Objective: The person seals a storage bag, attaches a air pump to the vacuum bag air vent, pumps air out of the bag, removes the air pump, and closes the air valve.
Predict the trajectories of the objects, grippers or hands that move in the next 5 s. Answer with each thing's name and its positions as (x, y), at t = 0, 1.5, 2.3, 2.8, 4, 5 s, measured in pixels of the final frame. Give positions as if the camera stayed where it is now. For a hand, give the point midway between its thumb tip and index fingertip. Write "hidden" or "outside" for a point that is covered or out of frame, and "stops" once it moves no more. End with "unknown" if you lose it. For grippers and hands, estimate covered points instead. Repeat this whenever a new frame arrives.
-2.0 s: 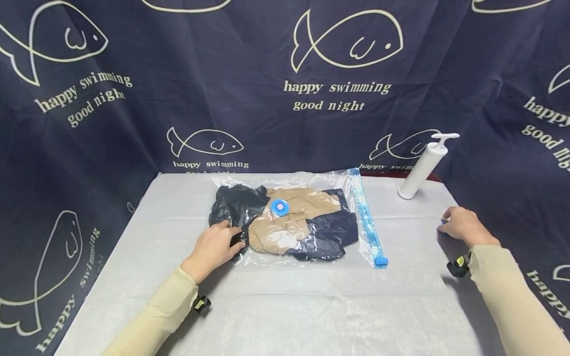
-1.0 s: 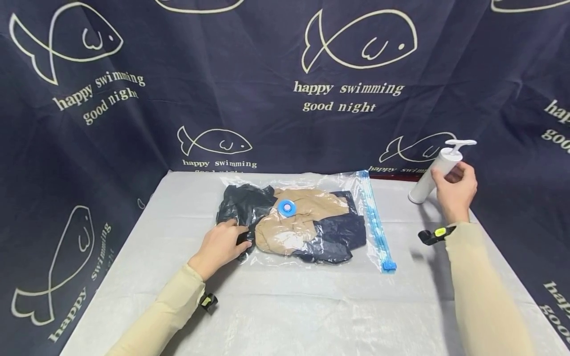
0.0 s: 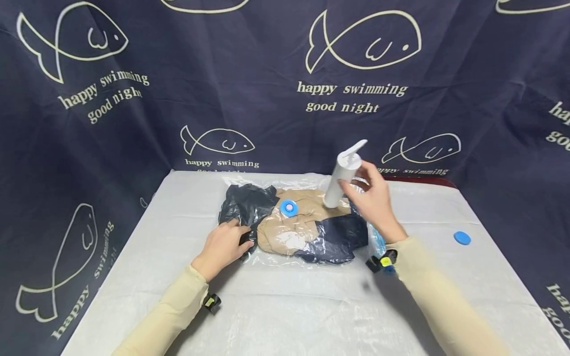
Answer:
white hand air pump: (343, 177) (292, 185) stops
right hand: (354, 172) (300, 179) (297, 177) (298, 175) (301, 176) (303, 177)

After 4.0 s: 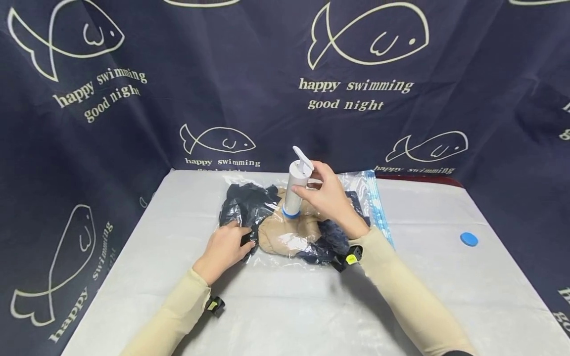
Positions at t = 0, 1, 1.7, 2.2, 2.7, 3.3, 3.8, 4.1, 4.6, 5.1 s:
left hand: (257, 237) (258, 238) (257, 239) (256, 240) (258, 242) (271, 219) (297, 195) (298, 190) stops

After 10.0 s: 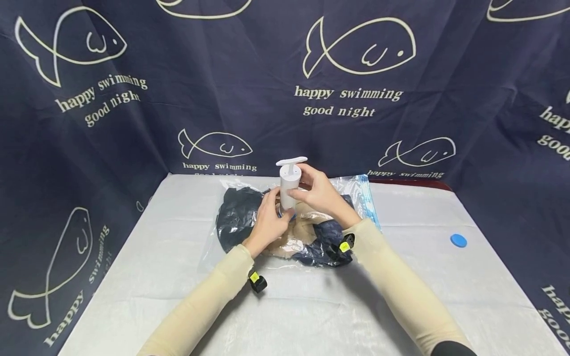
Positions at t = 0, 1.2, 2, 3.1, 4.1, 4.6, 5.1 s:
left hand: (292, 198) (256, 237) (256, 239) (261, 237) (259, 236) (290, 198) (300, 198)

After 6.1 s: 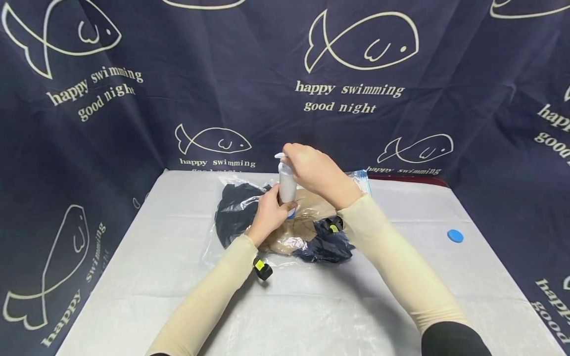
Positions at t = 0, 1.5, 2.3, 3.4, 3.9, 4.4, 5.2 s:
right hand: (293, 160) (298, 130) (302, 98) (296, 158) (299, 114) (302, 82) (294, 158)

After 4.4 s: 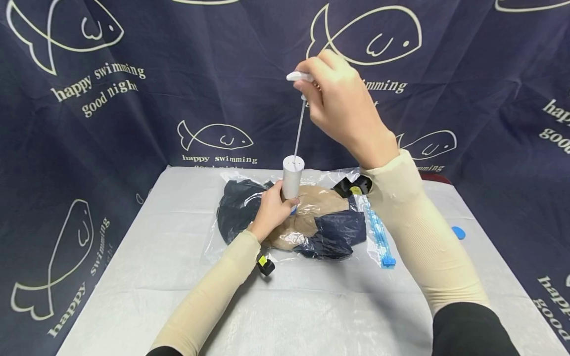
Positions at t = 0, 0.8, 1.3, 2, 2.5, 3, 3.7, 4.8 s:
right hand: (302, 77) (295, 154) (299, 144) (309, 63) (300, 146) (298, 159) (307, 80) (299, 158)

